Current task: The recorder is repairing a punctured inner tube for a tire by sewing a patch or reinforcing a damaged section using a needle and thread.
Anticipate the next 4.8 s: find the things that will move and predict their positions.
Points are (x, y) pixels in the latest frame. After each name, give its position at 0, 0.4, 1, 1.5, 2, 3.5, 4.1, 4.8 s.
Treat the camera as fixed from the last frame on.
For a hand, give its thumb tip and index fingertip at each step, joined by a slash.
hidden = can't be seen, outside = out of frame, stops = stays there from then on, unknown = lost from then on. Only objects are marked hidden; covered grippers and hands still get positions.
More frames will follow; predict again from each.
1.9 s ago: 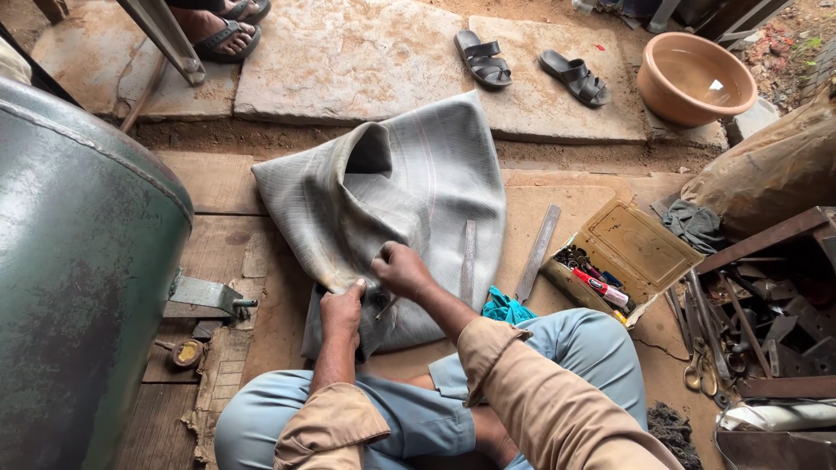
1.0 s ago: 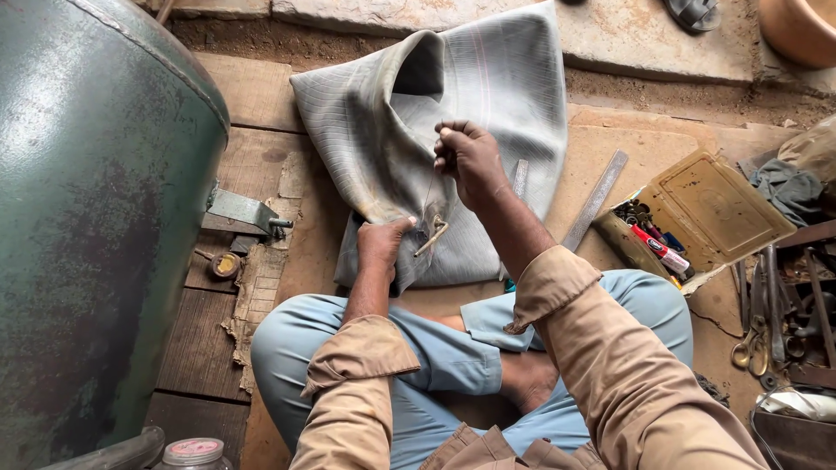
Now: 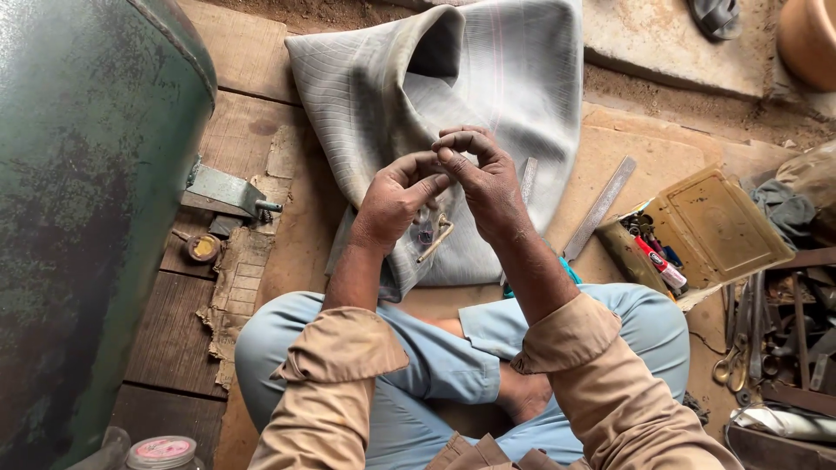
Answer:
sewing needle with thread: (435, 151) (414, 142) (405, 138) (402, 136) (380, 118) (409, 179) (415, 181) (447, 185)
left hand: (441, 175)/(447, 164) (419, 152)/(427, 155) (407, 146)/(417, 146) (403, 143)/(415, 141) (384, 141)/(396, 136) (410, 178)/(410, 188) (416, 180)/(413, 185) (449, 195)/(455, 191)
right hand: (447, 154)/(443, 145) (473, 232)/(467, 229) (440, 239)/(435, 235) (429, 257)/(416, 231) (442, 257)/(426, 242) (438, 192)/(437, 192) (437, 190)/(439, 191) (461, 179)/(448, 175)

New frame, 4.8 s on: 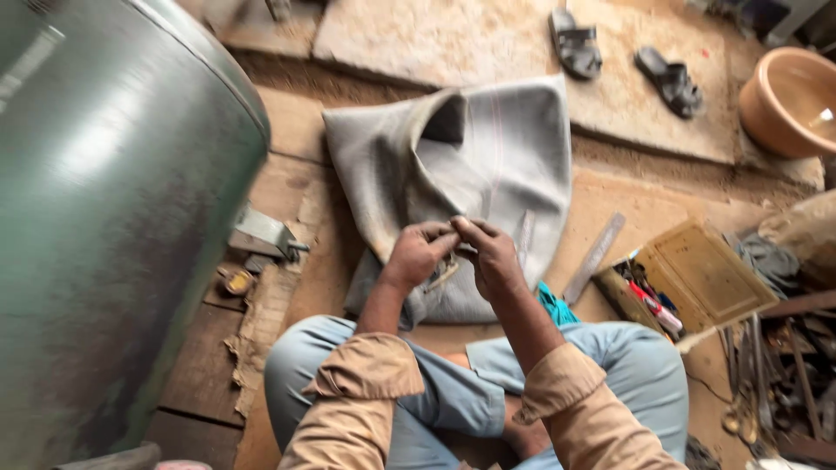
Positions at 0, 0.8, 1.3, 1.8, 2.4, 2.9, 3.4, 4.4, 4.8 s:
sewing needle with thread: (455, 227) (543, 198) (495, 221) (444, 244) (432, 256) (430, 258) stops
left hand: (456, 236)/(462, 233) (421, 233)/(417, 233) (423, 230)/(419, 233) (425, 226)/(424, 232) (419, 229)/(419, 238) stops
right hand: (466, 221)/(455, 219) (540, 201)/(532, 201) (499, 225)/(494, 219) (452, 247)/(449, 238) (441, 252)/(442, 249) (435, 256)/(439, 251) stops

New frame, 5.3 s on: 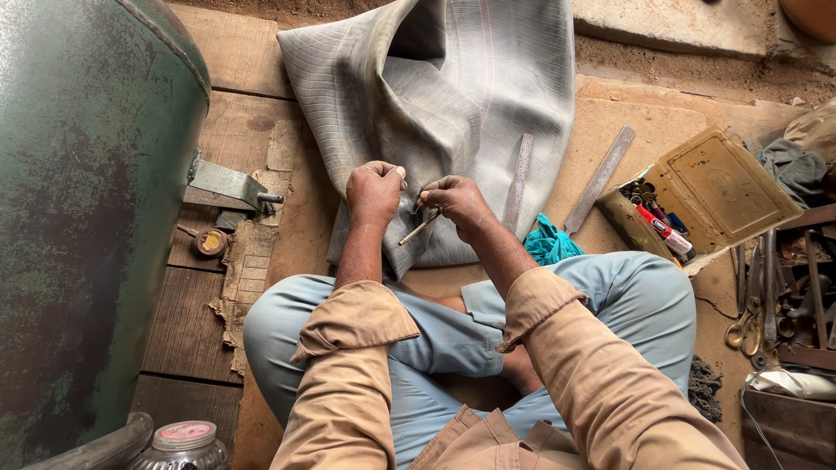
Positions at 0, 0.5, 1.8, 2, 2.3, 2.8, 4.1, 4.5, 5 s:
sewing needle with thread: (417, 201) (420, 200) (414, 202) (413, 202) (409, 205) (407, 208) (406, 199) (403, 208) (408, 219)
right hand: (424, 195)/(425, 192) (426, 192)/(428, 189) (420, 196)/(423, 192) (418, 198)/(421, 195) (414, 200)/(417, 197) (409, 207)/(412, 204) (407, 198)/(415, 193) (404, 203)/(410, 192) (406, 231)/(408, 235)

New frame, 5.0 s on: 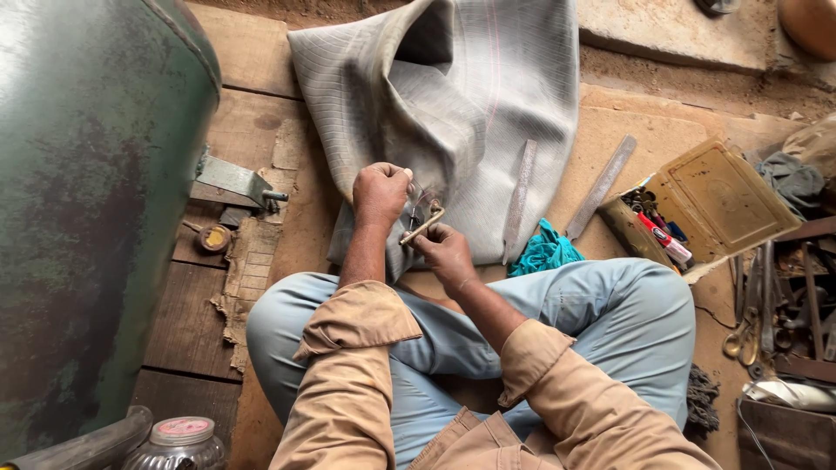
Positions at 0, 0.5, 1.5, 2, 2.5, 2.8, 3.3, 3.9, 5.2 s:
sewing needle with thread: (413, 225) (414, 228) (453, 212) (445, 289) (446, 313) (449, 334) (444, 346) (461, 298) (445, 276)
left hand: (408, 172)/(409, 182) (412, 171)/(414, 179) (408, 175)/(412, 179) (418, 199)/(416, 196) (412, 183)/(411, 186) (412, 185)/(407, 186) (411, 188)/(407, 189) (413, 202)/(404, 204) (403, 218)/(393, 228)
right hand: (410, 236)/(412, 240) (408, 225)/(408, 235) (468, 208)/(467, 208) (447, 283)/(447, 288) (446, 310)/(455, 322) (446, 333)/(454, 344) (441, 348)/(452, 357) (454, 313)/(450, 301) (453, 276)/(442, 267)

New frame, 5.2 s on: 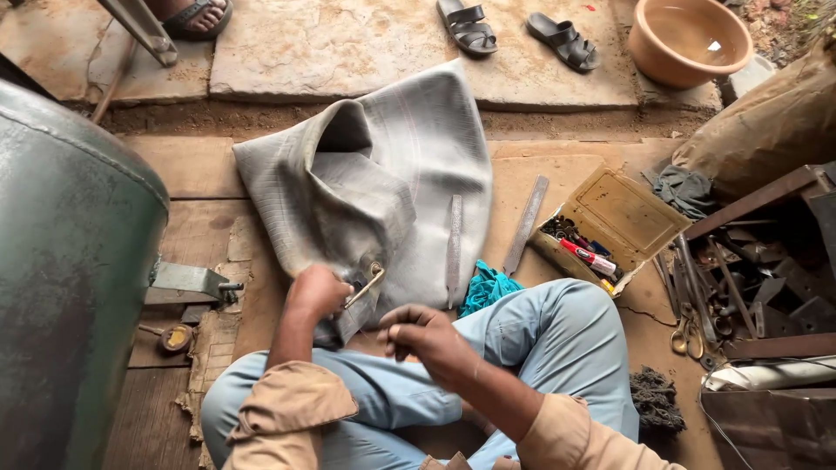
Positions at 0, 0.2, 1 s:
sewing needle with thread: (387, 333) (392, 318) (373, 299)
left hand: (350, 287)/(344, 297) (343, 285)/(342, 278) (347, 287)/(349, 285)
right hand: (394, 332)/(384, 325) (396, 313)/(391, 308) (377, 298)/(374, 301)

